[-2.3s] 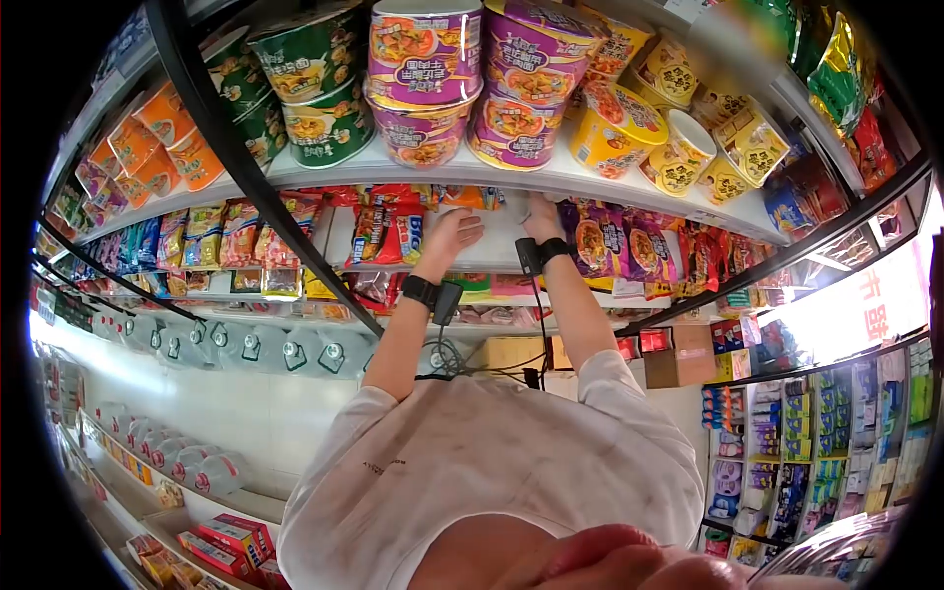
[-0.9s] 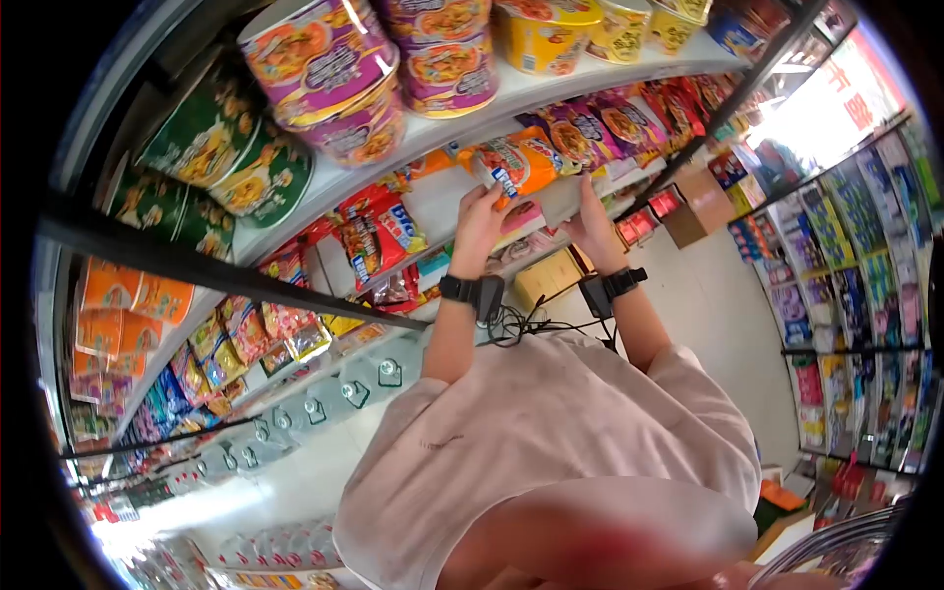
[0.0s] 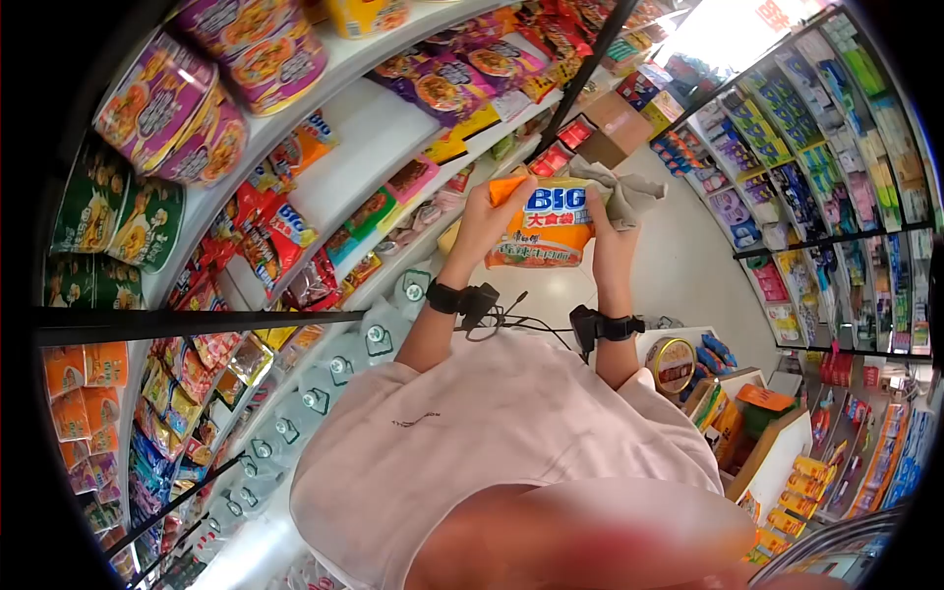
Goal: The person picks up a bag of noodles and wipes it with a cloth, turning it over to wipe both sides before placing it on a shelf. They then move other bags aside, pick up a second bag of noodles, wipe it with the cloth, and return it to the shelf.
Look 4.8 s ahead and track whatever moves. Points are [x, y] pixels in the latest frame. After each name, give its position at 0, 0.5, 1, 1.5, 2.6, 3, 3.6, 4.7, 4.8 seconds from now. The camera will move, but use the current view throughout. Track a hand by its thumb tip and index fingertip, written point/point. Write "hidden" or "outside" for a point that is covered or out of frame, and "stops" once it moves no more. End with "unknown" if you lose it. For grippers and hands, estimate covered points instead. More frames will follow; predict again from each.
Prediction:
orange BIG noodle bag: [541, 223] [652, 253] [681, 265] [649, 265] [612, 249] [601, 273] [675, 356] [680, 387] [673, 380]
grey wiping cloth: [624, 192] [705, 237] [738, 261] [686, 274] [672, 314] [604, 335] [701, 422] [667, 437] [665, 433]
left hand: [531, 182]/[531, 188] [649, 216]/[646, 231] [667, 224]/[666, 230] [636, 217]/[637, 220] [537, 242]/[556, 246] [592, 283]/[608, 275] [671, 348]/[672, 324] [676, 394]/[676, 367] [672, 393]/[668, 361]
right hand: [594, 192]/[596, 179] [692, 241]/[681, 235] [742, 260]/[736, 241] [675, 280]/[663, 279] [638, 295]/[648, 284] [584, 341]/[624, 307] [688, 418]/[688, 403] [679, 427]/[678, 402] [670, 422]/[673, 398]

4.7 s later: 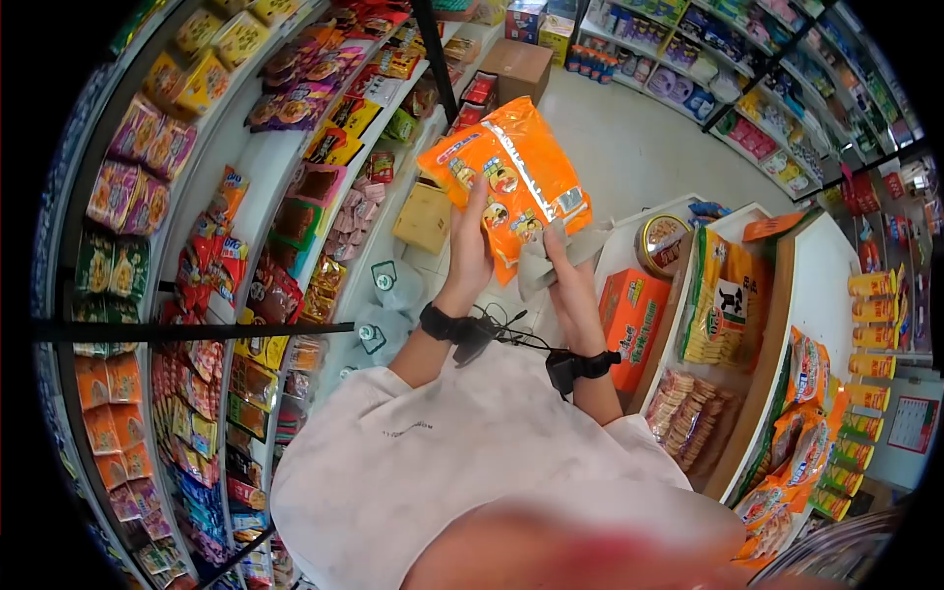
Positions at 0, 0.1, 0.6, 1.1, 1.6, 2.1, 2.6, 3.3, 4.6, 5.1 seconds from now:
orange BIG noodle bag: [512, 181] [496, 178] [374, 160] [365, 183] [362, 186] [383, 211] [381, 255] [394, 268] [424, 287] [412, 241]
grey wiping cloth: [561, 255] [551, 251] [440, 233] [470, 231] [391, 214] [479, 258] [480, 250] [473, 275] [476, 242] [472, 293]
left hand: [483, 180]/[490, 163] [483, 184]/[477, 163] [359, 169]/[374, 152] [333, 176]/[369, 162] [331, 176]/[370, 166] [351, 215]/[367, 194] [373, 264]/[398, 231] [383, 297]/[410, 256] [417, 292]/[433, 265] [382, 239]/[403, 217]
right hand: [553, 230]/[554, 212] [535, 228]/[542, 208] [405, 224]/[426, 201] [471, 224]/[490, 210] [387, 211]/[396, 167] [440, 248]/[454, 233] [436, 225]/[469, 206] [451, 248]/[454, 251] [465, 250]/[482, 222] [450, 262]/[480, 241]

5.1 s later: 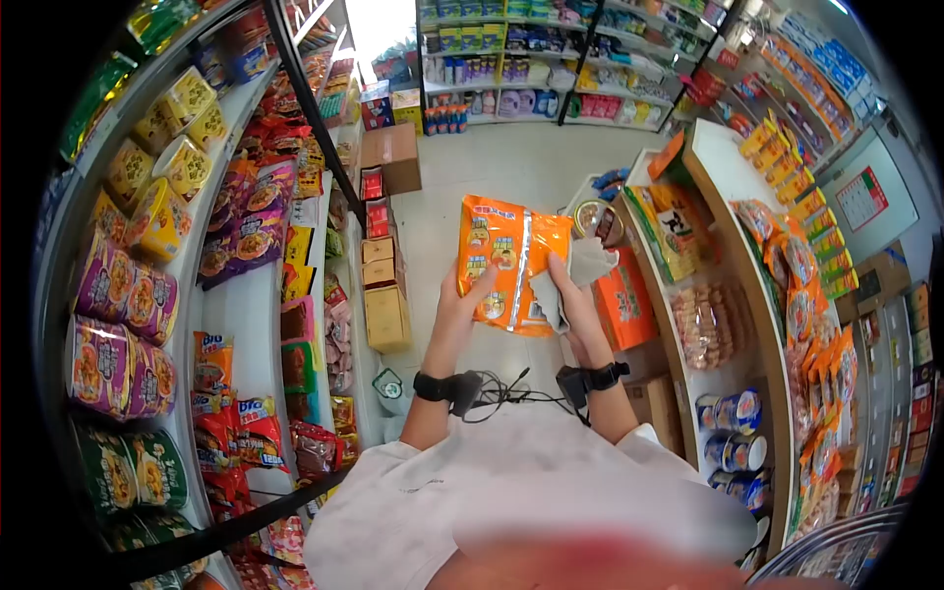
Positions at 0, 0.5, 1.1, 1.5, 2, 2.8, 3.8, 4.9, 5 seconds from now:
orange BIG noodle bag: [510, 263] [498, 250] [536, 222] [506, 272] [502, 282] [454, 259] [460, 238] [503, 233] [501, 233]
grey wiping cloth: [575, 273] [571, 247] [588, 243] [545, 229] [566, 249] [580, 230] [521, 303] [580, 236] [598, 242]
left hand: [492, 268]/[489, 251] [482, 263]/[476, 244] [523, 264]/[483, 219] [485, 258]/[502, 252] [445, 259]/[480, 250] [390, 261]/[421, 235] [454, 257]/[440, 232] [505, 270]/[492, 232] [499, 272]/[489, 234]
right hand: [558, 253]/[551, 242] [545, 257]/[540, 246] [541, 259]/[557, 229] [528, 255]/[532, 221] [553, 256]/[538, 264] [554, 251]/[550, 256] [502, 286]/[498, 273] [560, 240]/[548, 239] [591, 227]/[571, 225]

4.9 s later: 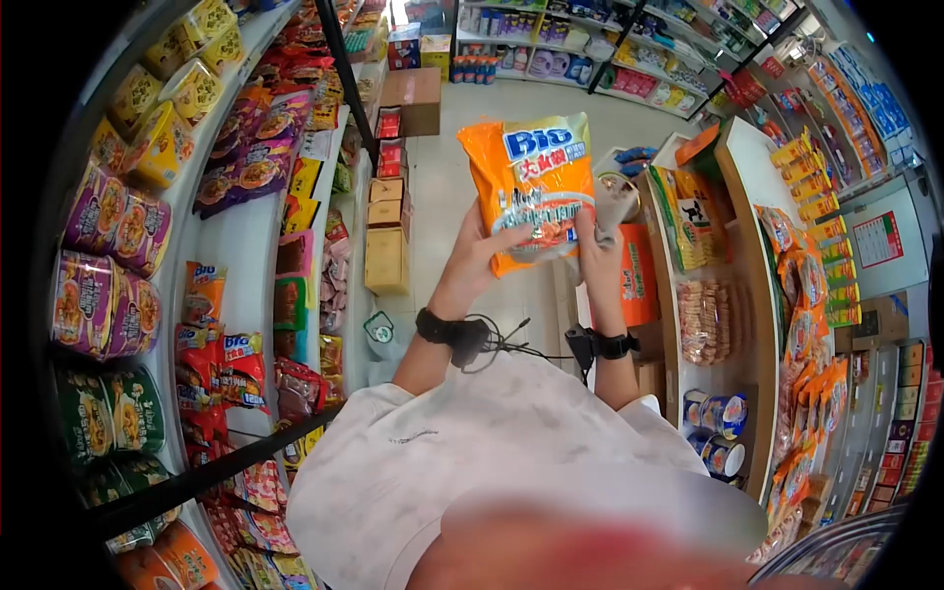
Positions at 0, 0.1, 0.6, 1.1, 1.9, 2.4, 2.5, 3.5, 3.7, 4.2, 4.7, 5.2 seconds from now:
orange BIG noodle bag: [531, 189] [530, 188] [559, 240] [555, 266] [503, 184] [529, 196] [545, 188] [472, 189] [473, 192] [483, 197] [558, 255] [700, 380]
grey wiping cloth: [611, 206] [628, 217] [658, 213] [604, 218] [537, 252] [609, 233] [611, 218] [575, 222] [583, 235] [517, 224] [659, 257] [740, 401]
left hand: [529, 228]/[519, 186] [523, 230]/[517, 188] [534, 267]/[537, 222] [542, 289]/[551, 250] [495, 195]/[494, 178] [513, 212]/[500, 181] [504, 201]/[460, 166] [420, 183]/[435, 172] [419, 185]/[434, 175] [466, 199]/[497, 194] [523, 229]/[536, 230] [685, 346]/[682, 340]
right hand: [590, 207]/[575, 204] [624, 200]/[602, 194] [644, 206]/[641, 196] [583, 224]/[585, 208] [539, 279]/[525, 242] [571, 232]/[571, 210] [567, 224]/[577, 199] [594, 210]/[579, 192] [568, 223]/[566, 204] [503, 254]/[510, 218] [653, 270]/[667, 263] [733, 393]/[729, 375]

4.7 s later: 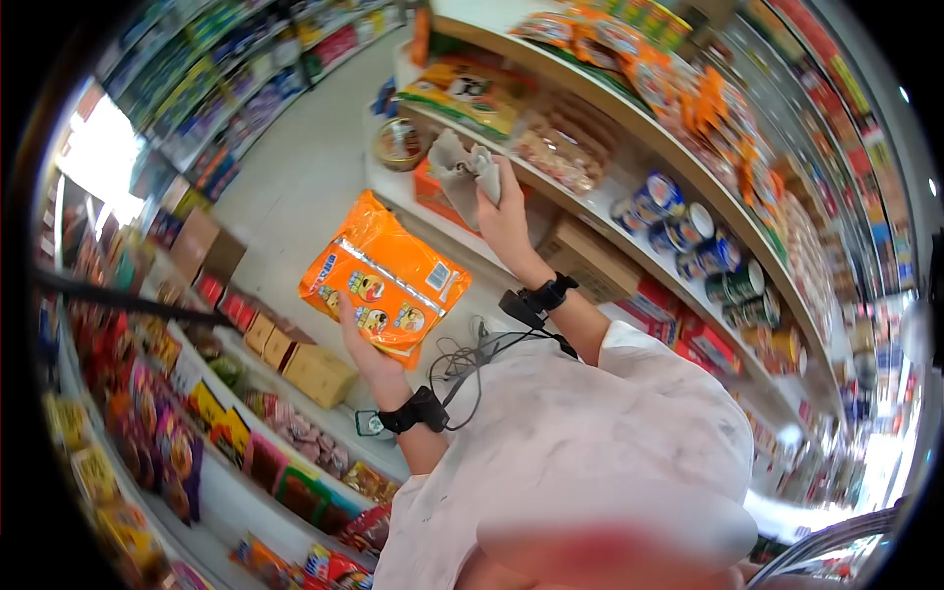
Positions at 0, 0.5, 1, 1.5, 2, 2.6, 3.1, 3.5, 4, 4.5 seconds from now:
orange BIG noodle bag: [383, 279] [575, 229] [674, 210] [703, 214] [690, 203] [734, 244] [760, 212] [775, 174] [764, 171] [764, 171]
grey wiping cloth: [463, 173] [659, 200] [730, 234] [752, 224] [745, 231] [784, 253] [788, 251] [814, 225] [779, 188] [789, 193]
left hand: [339, 294]/[353, 273] [564, 212]/[558, 207] [704, 209]/[670, 178] [730, 204]/[723, 197] [712, 191]/[700, 184] [739, 245]/[735, 228] [781, 229]/[775, 213] [789, 189]/[784, 178] [765, 174]/[763, 165] [768, 199]/[763, 190]
right hand: [470, 188]/[475, 168] [646, 204]/[627, 190] [716, 233]/[714, 217] [739, 225]/[749, 208] [731, 220]/[736, 218] [778, 243]/[776, 242] [784, 237]/[776, 236] [815, 222]/[811, 220] [771, 206]/[783, 185] [788, 206]/[795, 196]

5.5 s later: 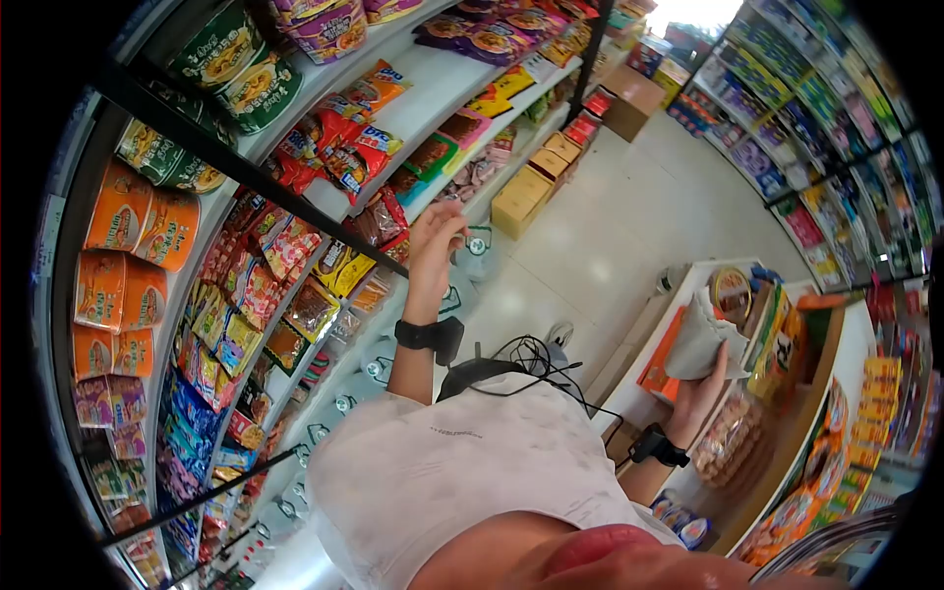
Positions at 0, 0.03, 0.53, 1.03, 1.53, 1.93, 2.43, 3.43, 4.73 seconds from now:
orange BIG noodle bag: [375, 87] [375, 87] [375, 87] [375, 87] [375, 87] [384, 94] [433, 42] [587, 54] [662, 64]
grey wiping cloth: [704, 338] [702, 326] [691, 192] [488, 85] [440, 60] [431, 64] [469, 40] [643, 61] [710, 67]
left hand: [462, 217]/[460, 205] [462, 214]/[460, 203] [480, 139]/[479, 131] [419, 108]/[425, 105] [375, 105]/[382, 111] [366, 100]/[374, 99] [413, 62]/[406, 65] [558, 57]/[554, 58] [616, 48]/[634, 58]
right hand: [727, 344]/[720, 329] [726, 330]/[718, 316] [710, 187]/[696, 182] [500, 63]/[488, 67] [434, 45]/[429, 53] [429, 61]/[425, 70] [455, 36]/[446, 44] [624, 57]/[622, 57] [703, 71]/[709, 55]

